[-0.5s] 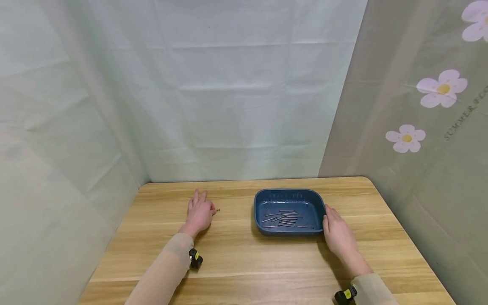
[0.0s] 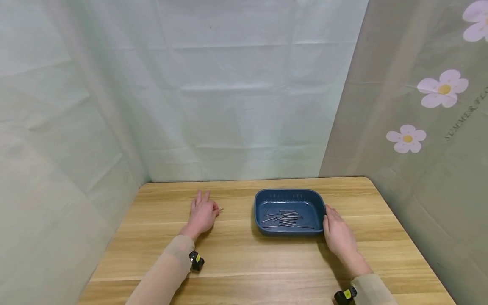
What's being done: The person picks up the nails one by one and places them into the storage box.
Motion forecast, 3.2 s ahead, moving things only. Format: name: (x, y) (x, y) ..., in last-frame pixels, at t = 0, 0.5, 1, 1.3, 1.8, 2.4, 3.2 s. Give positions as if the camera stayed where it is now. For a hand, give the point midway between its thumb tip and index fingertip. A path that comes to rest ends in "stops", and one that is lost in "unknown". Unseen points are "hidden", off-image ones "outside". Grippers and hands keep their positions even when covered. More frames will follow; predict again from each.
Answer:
thin metal nail: (220, 210) (239, 204) (256, 205) (268, 205) hidden hidden hidden
left hand: (210, 213) (229, 208) (246, 208) (258, 208) (283, 215) (278, 205) (276, 205)

